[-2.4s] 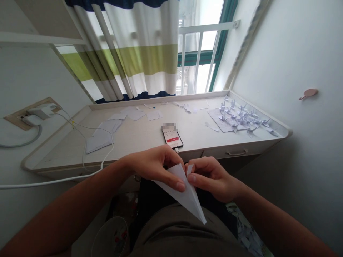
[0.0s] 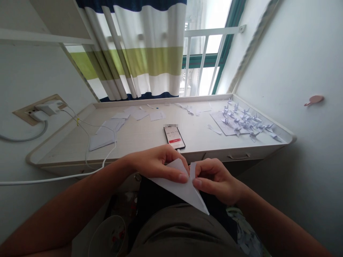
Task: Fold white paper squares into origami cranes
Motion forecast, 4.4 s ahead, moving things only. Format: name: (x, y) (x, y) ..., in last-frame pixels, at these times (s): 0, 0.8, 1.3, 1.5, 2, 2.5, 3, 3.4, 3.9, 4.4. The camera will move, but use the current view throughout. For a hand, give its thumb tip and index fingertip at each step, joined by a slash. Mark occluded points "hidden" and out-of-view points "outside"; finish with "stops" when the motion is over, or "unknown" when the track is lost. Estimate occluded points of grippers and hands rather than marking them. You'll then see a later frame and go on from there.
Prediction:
white paper square: (182, 187) (180, 187) (179, 185) (180, 186) (178, 184) (176, 178) (184, 144) (180, 146) (173, 131) (171, 131)
thin white paper strip: (193, 178) (192, 172) (189, 174) (191, 174) (191, 169) (195, 163) (203, 147) (200, 145) (196, 130) (187, 132)
left hand: (188, 184)/(188, 181) (184, 186)/(186, 181) (185, 189)/(187, 183) (186, 186)/(188, 181) (184, 184)/(186, 180) (186, 180)/(186, 178) (168, 156)/(184, 162) (192, 161)/(193, 166) (189, 143)/(187, 152) (185, 144)/(183, 155)
right hand: (192, 183)/(197, 188) (191, 175)/(194, 182) (188, 180)/(198, 188) (189, 177)/(197, 186) (193, 176)/(194, 188) (192, 173)/(186, 184) (197, 153)/(196, 165) (195, 155)/(197, 166) (190, 138)/(189, 150) (187, 145)/(187, 155)

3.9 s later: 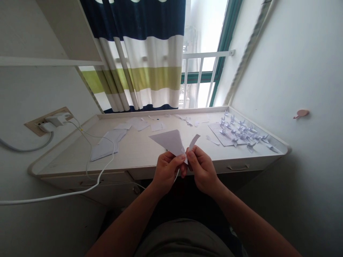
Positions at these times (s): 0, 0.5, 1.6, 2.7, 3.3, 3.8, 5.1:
white paper square: (171, 143) (170, 143) (174, 147) (173, 146) (177, 152) (176, 155) (176, 156)
thin white paper strip: (193, 143) (184, 144) (195, 139) stops
left hand: (186, 154)/(185, 163) (183, 155)/(181, 166) (184, 159)/(182, 167) (182, 165)/(177, 171) (184, 171)/(178, 178) (181, 173)/(181, 178) (185, 172)/(184, 178)
right hand: (187, 150)/(187, 161) (184, 157)/(185, 166) (183, 150)/(182, 160) (178, 167)/(181, 171) (184, 174)/(182, 181) (181, 176)/(184, 181) (184, 175)/(184, 181)

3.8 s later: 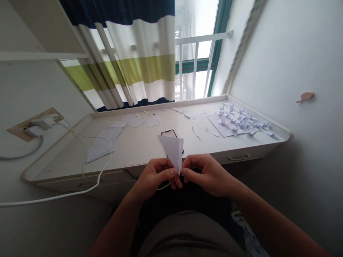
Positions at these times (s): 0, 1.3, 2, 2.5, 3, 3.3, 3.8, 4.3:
white paper square: (174, 151) (173, 152) (165, 150) (179, 148) (181, 146) (180, 149) (192, 152) (194, 157)
left hand: (179, 169)/(180, 174) (184, 168)/(183, 174) (177, 164)/(175, 172) (186, 167)/(182, 167) (185, 162)/(179, 154) (192, 166)/(183, 148) (184, 159)/(178, 144) (179, 155)/(176, 151)
right hand: (180, 172)/(183, 177) (183, 171)/(183, 177) (196, 155)/(198, 163) (189, 147)/(185, 145) (184, 146)/(188, 152) (179, 149)/(194, 156) (182, 159)/(196, 166) (193, 157)/(197, 162)

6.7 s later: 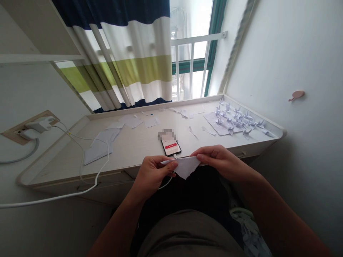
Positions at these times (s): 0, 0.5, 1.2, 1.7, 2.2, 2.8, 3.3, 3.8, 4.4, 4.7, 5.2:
white paper square: (185, 166) (187, 165) (184, 167) (185, 161) (187, 168) (184, 164) (185, 162) (184, 161) (179, 158) (173, 155) (170, 164)
left hand: (180, 162)/(178, 162) (182, 161)/(179, 161) (179, 161)/(177, 162) (186, 157)/(182, 152) (185, 163)/(186, 173) (183, 165)/(184, 166) (184, 165)/(186, 172) (183, 165)/(184, 169) (179, 162)/(181, 165) (174, 159)/(175, 163) (175, 157)/(175, 157)
right hand: (195, 156)/(189, 159) (211, 132)/(195, 136) (195, 160)/(194, 163) (185, 154)/(185, 160) (180, 146)/(180, 152) (177, 149)/(178, 156) (180, 146)/(181, 155) (179, 150)/(183, 161) (180, 156)/(190, 168) (182, 162)/(189, 176) (181, 171)/(189, 180)

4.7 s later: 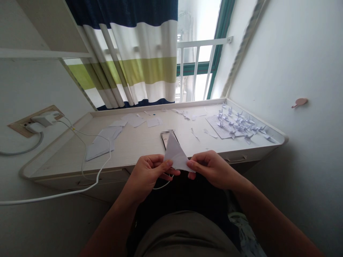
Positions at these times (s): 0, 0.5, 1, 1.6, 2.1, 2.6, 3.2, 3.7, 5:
white paper square: (176, 155) (172, 164) (175, 162) (177, 164) (186, 153) (183, 156) (187, 163) (185, 170) (185, 165)
left hand: (176, 159)/(177, 163) (177, 158)/(177, 157) (177, 151)/(178, 151) (175, 142)/(175, 144) (179, 142)/(184, 140) (183, 155)/(177, 158) (181, 165)/(179, 162) (168, 159)/(170, 165) (174, 154)/(173, 160)
right hand: (185, 163)/(190, 177) (183, 172)/(190, 181) (187, 170)/(189, 180) (191, 168)/(196, 181) (190, 155)/(189, 161) (182, 172)/(187, 142) (193, 159)/(190, 161) (201, 162)/(197, 169) (197, 166)/(187, 151)

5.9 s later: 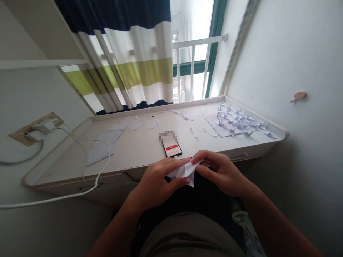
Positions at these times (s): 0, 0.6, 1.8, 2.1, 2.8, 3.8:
white paper square: (185, 172) (183, 164) (181, 163) (184, 161) (182, 165) (185, 170)
left hand: (187, 179)/(191, 159) (177, 160)/(176, 164) (175, 160)/(171, 162) (179, 169)/(177, 159) (176, 165)/(173, 160) (185, 163)/(182, 164)
right hand: (195, 166)/(193, 165) (193, 158)/(192, 153) (196, 162)/(203, 161) (192, 168)/(191, 161) (192, 162)/(189, 160) (187, 164)/(184, 168)

